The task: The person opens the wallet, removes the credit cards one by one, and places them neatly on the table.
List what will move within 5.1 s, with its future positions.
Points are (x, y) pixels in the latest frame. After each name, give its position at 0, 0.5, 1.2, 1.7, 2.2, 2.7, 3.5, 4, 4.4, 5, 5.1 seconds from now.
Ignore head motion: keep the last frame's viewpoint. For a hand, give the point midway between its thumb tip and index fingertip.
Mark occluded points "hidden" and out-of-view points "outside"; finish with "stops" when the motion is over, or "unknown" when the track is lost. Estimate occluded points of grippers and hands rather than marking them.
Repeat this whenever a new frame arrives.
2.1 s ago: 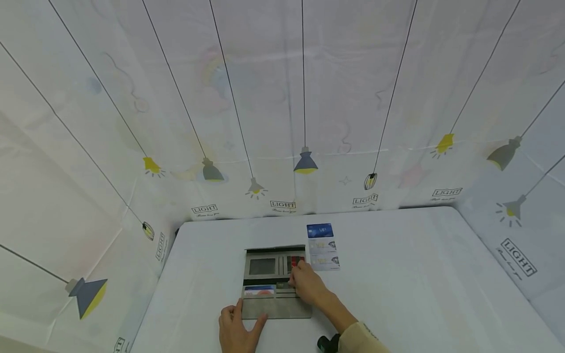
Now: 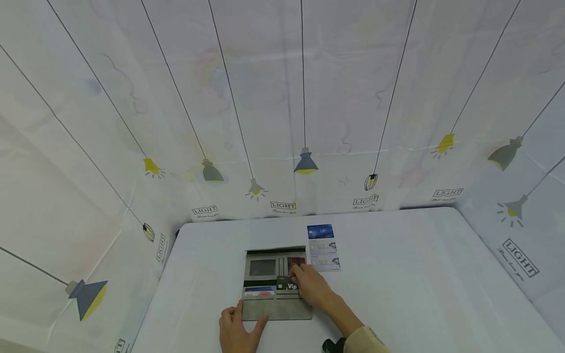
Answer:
black VIP card: (289, 283) (289, 282) (291, 280) (292, 280) (293, 277) (298, 275) (313, 276) (318, 280) (325, 284) stops
right hand: (299, 275) (298, 277) (301, 275) (306, 275) (309, 273) (312, 273) (328, 275) (336, 278) (344, 277) stops

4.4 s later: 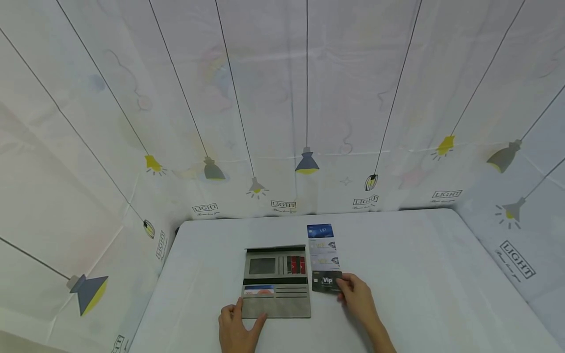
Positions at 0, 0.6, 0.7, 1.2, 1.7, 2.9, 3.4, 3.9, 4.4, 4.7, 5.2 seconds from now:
right hand: (343, 276) (346, 276) (346, 277) (346, 277) (346, 278) (335, 270) (314, 273) (300, 277) (289, 279) (287, 281) (285, 284)

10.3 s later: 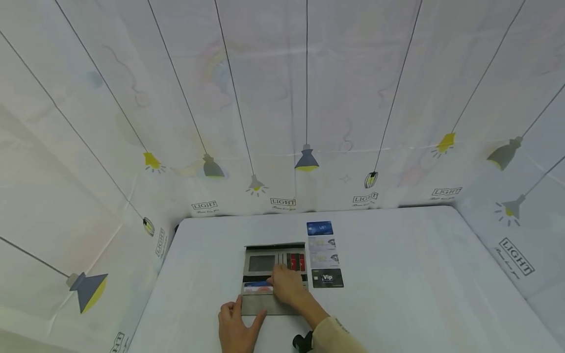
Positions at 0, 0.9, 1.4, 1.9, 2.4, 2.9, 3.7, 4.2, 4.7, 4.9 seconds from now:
blue VIP card: (259, 284) (259, 283) (259, 283) (258, 282) (259, 281) (258, 280) (260, 275) (264, 271) (274, 270) (278, 271)
right hand: (280, 277) (277, 276) (275, 278) (276, 274) (274, 275) (274, 273) (276, 270) (279, 268) (290, 266) (294, 266)

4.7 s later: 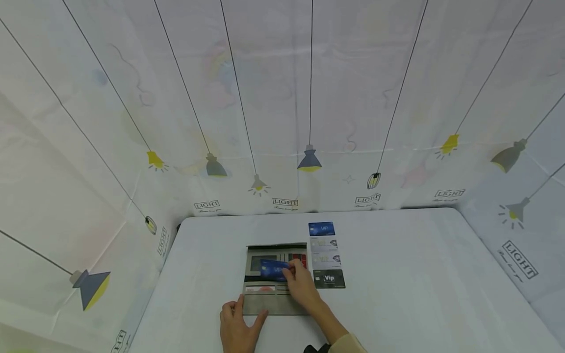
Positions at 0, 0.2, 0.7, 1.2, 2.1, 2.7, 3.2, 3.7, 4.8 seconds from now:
blue VIP card: (275, 270) (280, 271) (293, 278) (309, 282) (330, 296) (332, 300) stops
right hand: (291, 266) (296, 266) (309, 272) (327, 278) (349, 294) (352, 301) (352, 301) (353, 300) (347, 286)

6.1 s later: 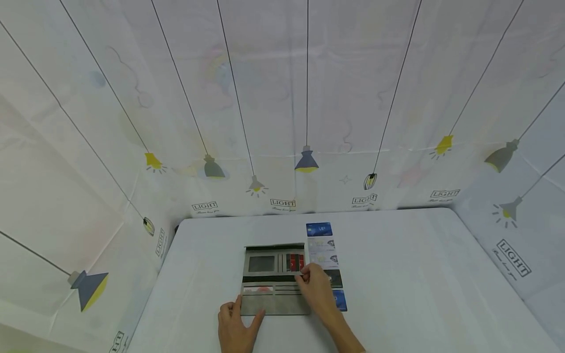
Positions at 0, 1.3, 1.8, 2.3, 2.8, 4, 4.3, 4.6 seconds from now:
right hand: (305, 273) (277, 282) (275, 287) (274, 287) (275, 287) (274, 280) stops

